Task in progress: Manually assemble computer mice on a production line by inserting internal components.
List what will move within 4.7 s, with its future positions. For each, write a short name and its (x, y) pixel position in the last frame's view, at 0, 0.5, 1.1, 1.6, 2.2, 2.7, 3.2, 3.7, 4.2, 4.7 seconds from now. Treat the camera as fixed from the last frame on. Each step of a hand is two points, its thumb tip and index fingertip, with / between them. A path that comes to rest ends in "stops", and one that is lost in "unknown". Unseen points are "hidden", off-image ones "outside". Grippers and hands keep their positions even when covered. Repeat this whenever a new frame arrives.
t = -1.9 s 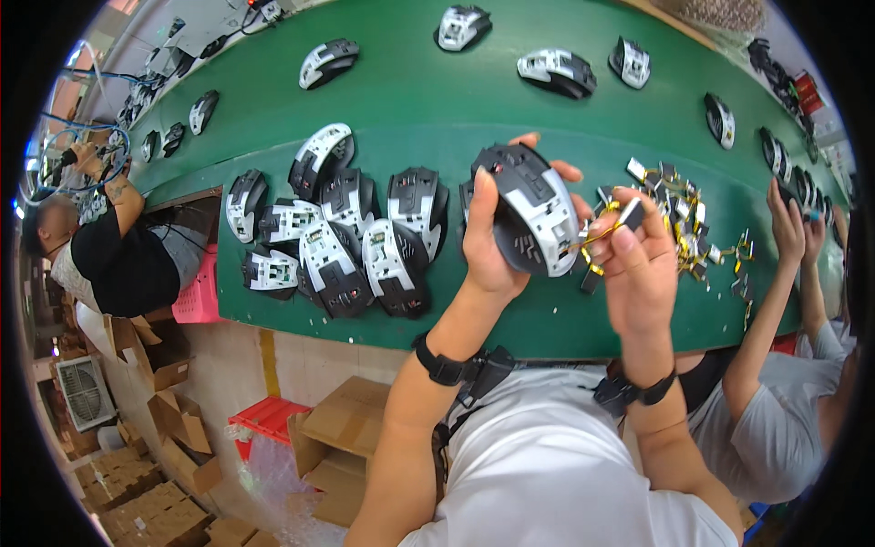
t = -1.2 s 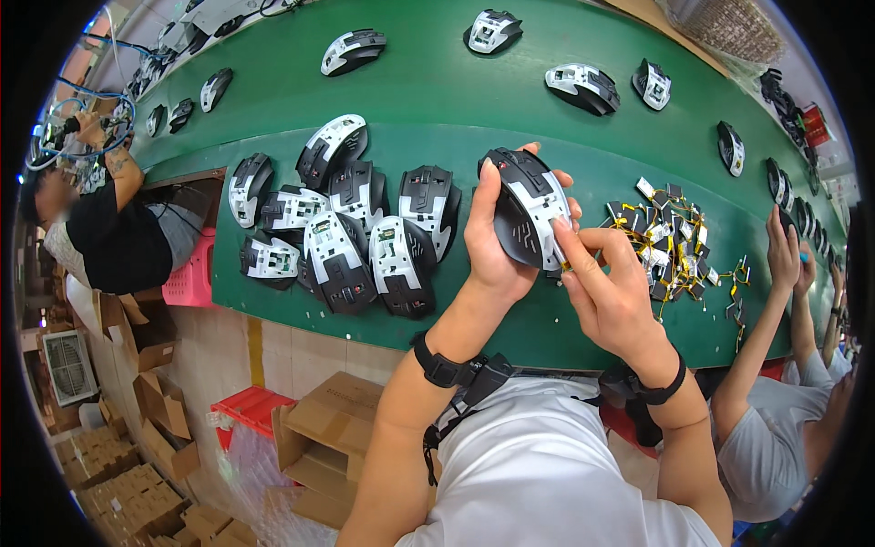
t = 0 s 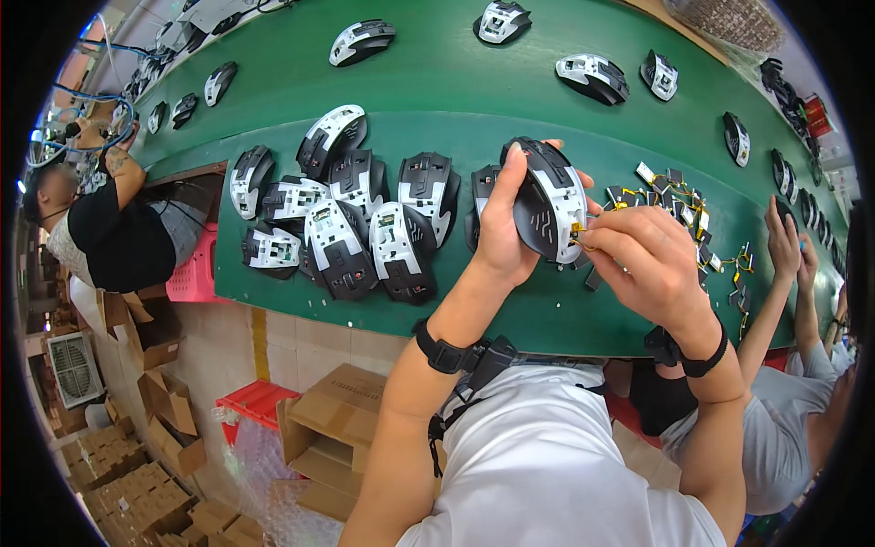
black and silver mouse: (548, 200) (523, 179) (499, 180) (584, 144) (674, 67) (653, 42) (670, 75) stops
black and silver mouse: (592, 78) (592, 78) (592, 78) (592, 78) (592, 78) (592, 78) (596, 34) (594, 174) (572, 164) (584, 173)
small battery with wires: (576, 227) (544, 196) (552, 202) hidden hidden hidden (679, 84) stops
left hand: (499, 146)/(562, 144) (435, 183)/(465, 125) (456, 154)/(524, 131) (531, 186)/(518, 119) (579, 205)/(577, 179) (575, 203)/(575, 177) (566, 186)/(568, 163) (514, 160)/(567, 135) (497, 156)/(550, 129) (528, 165)/(554, 130)
right hand: (596, 247)/(597, 237) (551, 258)/(552, 210) (575, 253)/(560, 222) (579, 213)/(599, 131) (667, 74)/(677, 75) (632, 57)/(657, 51) (566, 92)/(570, 43) (665, 191)/(669, 147) (621, 210)/(625, 203) (686, 203)/(674, 200)

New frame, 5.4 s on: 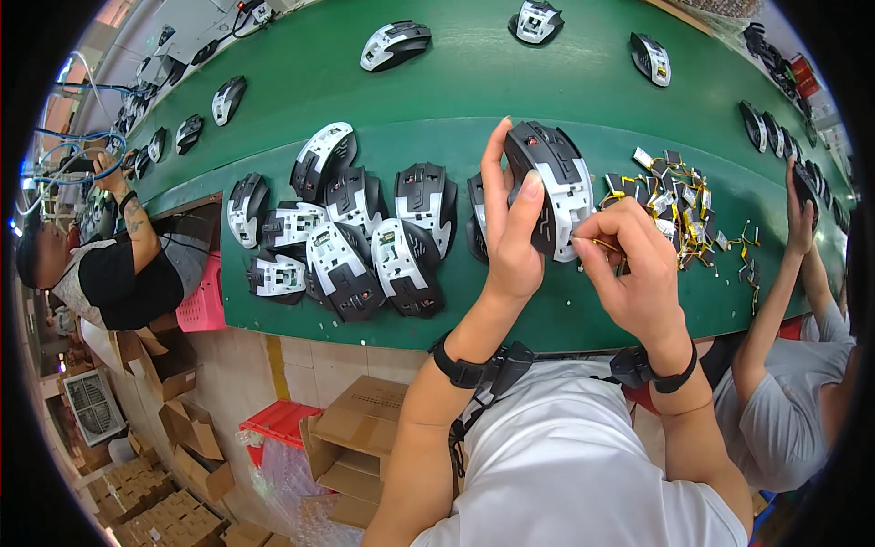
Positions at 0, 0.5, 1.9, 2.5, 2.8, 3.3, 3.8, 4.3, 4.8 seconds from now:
black and silver mouse: (551, 190) (544, 191) (534, 192) (513, 180) (532, 183) (532, 183) (530, 183) (521, 180) (532, 182)
small battery with wires: (620, 240) (607, 252) hidden hidden (628, 188) (554, 226) (549, 229) (543, 224) (553, 223)
left hand: (526, 177)/(508, 124) (529, 175)/(514, 132) (502, 203)/(471, 120) (467, 174)/(470, 117) (489, 167)/(496, 121) (482, 165)/(515, 133) (480, 165)/(507, 130) (482, 166)/(488, 125) (496, 169)/(499, 124)
right hand: (581, 240)/(590, 233) (574, 235)/(579, 228) (566, 245)/(540, 238) (568, 268)/(549, 253) (620, 196)/(622, 165) (564, 228)/(569, 210) (553, 250)/(560, 220) (545, 244)/(555, 222) (552, 236)/(574, 217)

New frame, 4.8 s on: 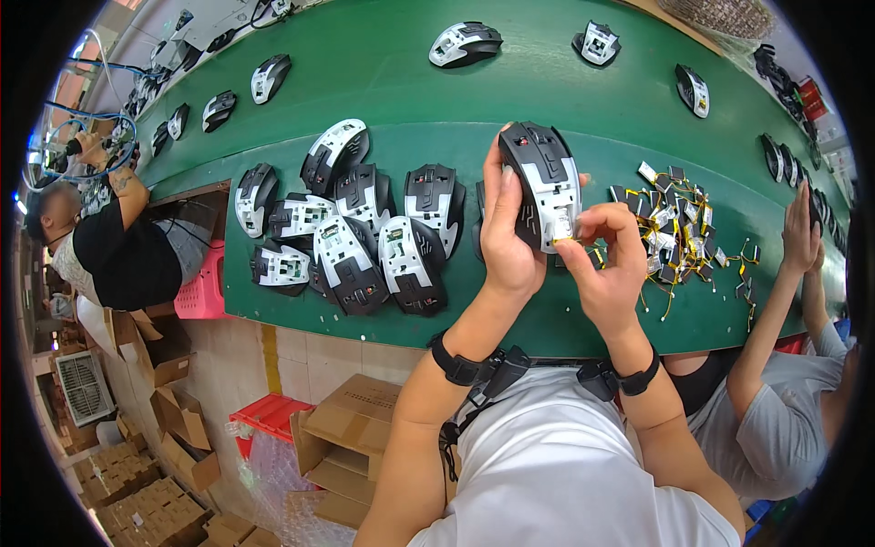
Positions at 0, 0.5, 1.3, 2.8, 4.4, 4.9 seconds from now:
black and silver mouse: (541, 186) (565, 197) (553, 189) (545, 196) (554, 194) (665, 143)
small battery with wires: (559, 228) (577, 228) (552, 211) (554, 212) hidden hidden
left hand: (508, 171)/(513, 128) (529, 175)/(533, 133) (494, 184)/(467, 133) (496, 169)/(501, 129) (545, 182)/(520, 122) (626, 204)/(620, 164)
right hand: (558, 240)/(581, 223) (585, 238)/(604, 229) (561, 229)/(552, 230) (561, 240)/(564, 225) (572, 232)/(590, 141) unknown

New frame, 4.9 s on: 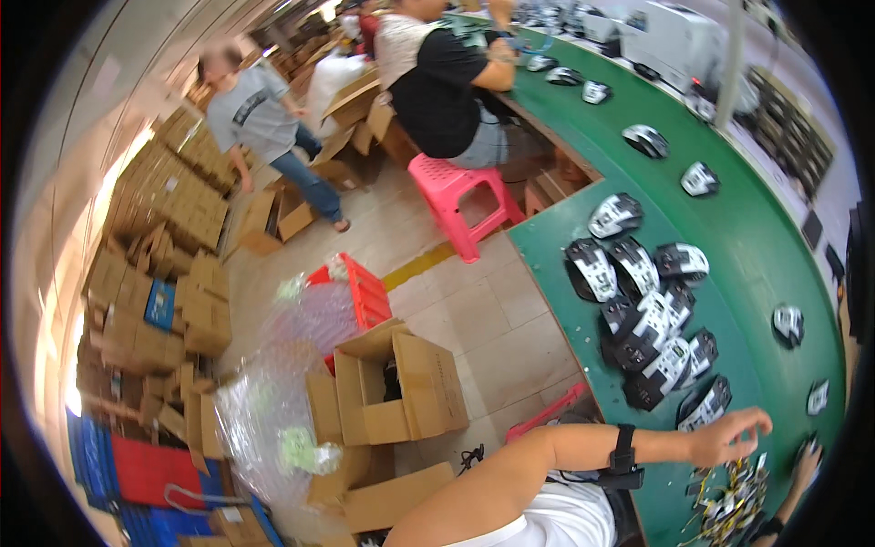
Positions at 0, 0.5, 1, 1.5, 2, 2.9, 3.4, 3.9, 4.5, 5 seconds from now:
black and silver mouse: (818, 398) (817, 416) (816, 425) (758, 428) (754, 421) (758, 400) (757, 407) (752, 415) (742, 421) (741, 420)
left hand: (756, 460)/(773, 439) (758, 446)/(762, 440) (747, 457)/(753, 451) (755, 430)/(770, 414) (754, 415)/(768, 417) (755, 372)/(780, 379) (757, 380)/(779, 388) (752, 384)/(766, 407) (754, 388)/(769, 386) (754, 384)/(767, 390)

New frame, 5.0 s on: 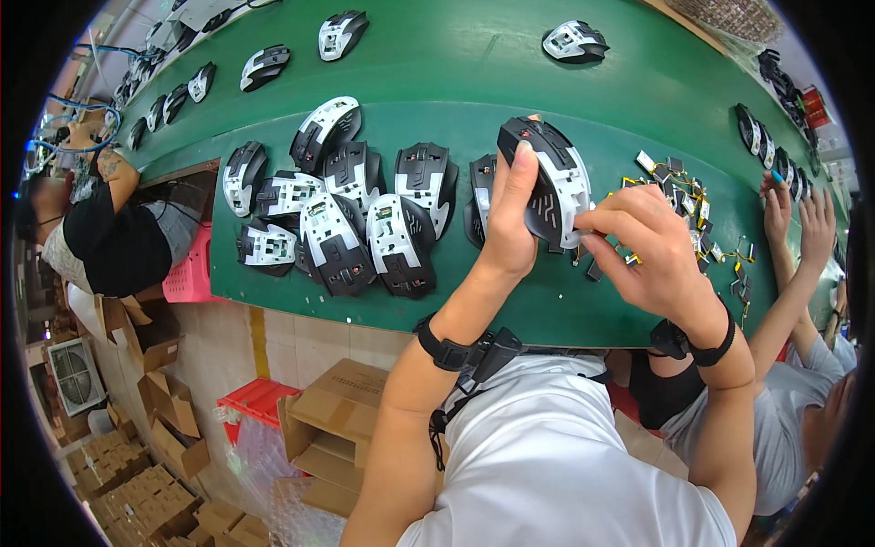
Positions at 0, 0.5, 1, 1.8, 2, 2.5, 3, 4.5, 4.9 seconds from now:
black and silver mouse: (547, 182) (521, 171) (543, 181) (536, 175) (555, 180) (531, 167) (549, 177) (534, 174) (529, 168)
small battery with wires: hidden (597, 262) (548, 266) (618, 244) (653, 194) (564, 215) (571, 214) (561, 202) (542, 191)
left hand: (510, 142)/(543, 121) (456, 144)/(508, 101) (506, 187)/(524, 92) (479, 145)/(526, 95) (497, 141)/(541, 104) (475, 135)/(525, 111) (502, 132)/(552, 114) (475, 136)/(525, 110) (467, 135)/(518, 106)
right hand: (594, 234)/(593, 225) (577, 256)/(572, 212) (579, 240)/(543, 229) (612, 254)/(594, 226) (650, 214)/(634, 185) (559, 235)/(557, 190) (579, 225)/(589, 208) (572, 245)/(563, 220) (564, 246)/(554, 215)

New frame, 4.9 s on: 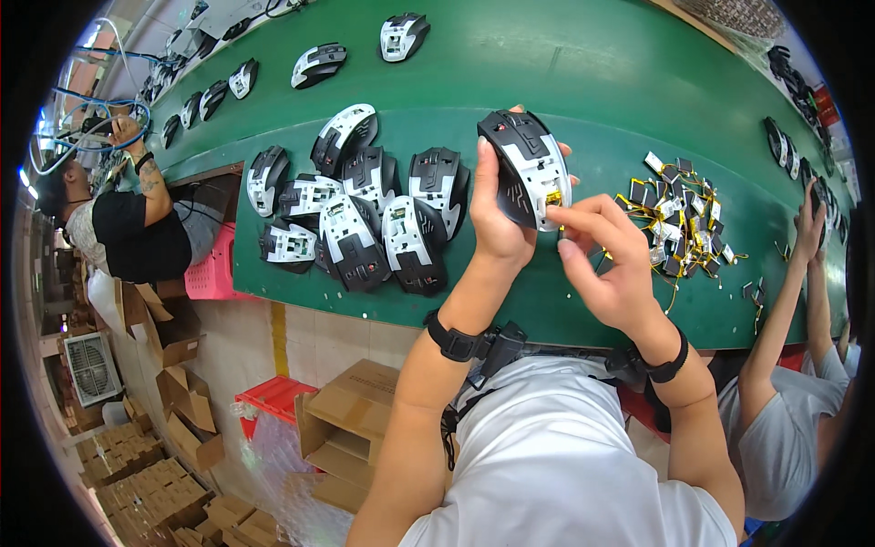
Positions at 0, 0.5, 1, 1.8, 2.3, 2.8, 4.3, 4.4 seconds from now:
black and silver mouse: (526, 170) (537, 174) (534, 174) (671, 85) (702, 106) stops
black and silver mouse: (403, 37) (403, 37) (403, 37) (403, 37) (403, 37) (423, 33) (534, 103) (537, 108)
small battery with wires: (552, 194) (568, 202) (571, 199) (659, 149) (711, 119) stops
small battery with wires: hidden hidden hidden (601, 215) (601, 215) (598, 228) (649, 152) (644, 155)
left hand: (474, 140)/(524, 112) (489, 144)/(534, 115) (488, 138)/(541, 114) (653, 531)/(738, 499) (611, 217)/(676, 203) (480, 37)/outside (508, 72)/(558, 73) (508, 73)/(560, 74)
right hand: (569, 246)/(557, 215) (581, 235)/(570, 216) (591, 239)/(574, 220) (665, 88)/(678, 66) (607, 218)/(592, 193) (594, 238)/(583, 233) (623, 127)/(622, 129) (617, 128)/(616, 131)

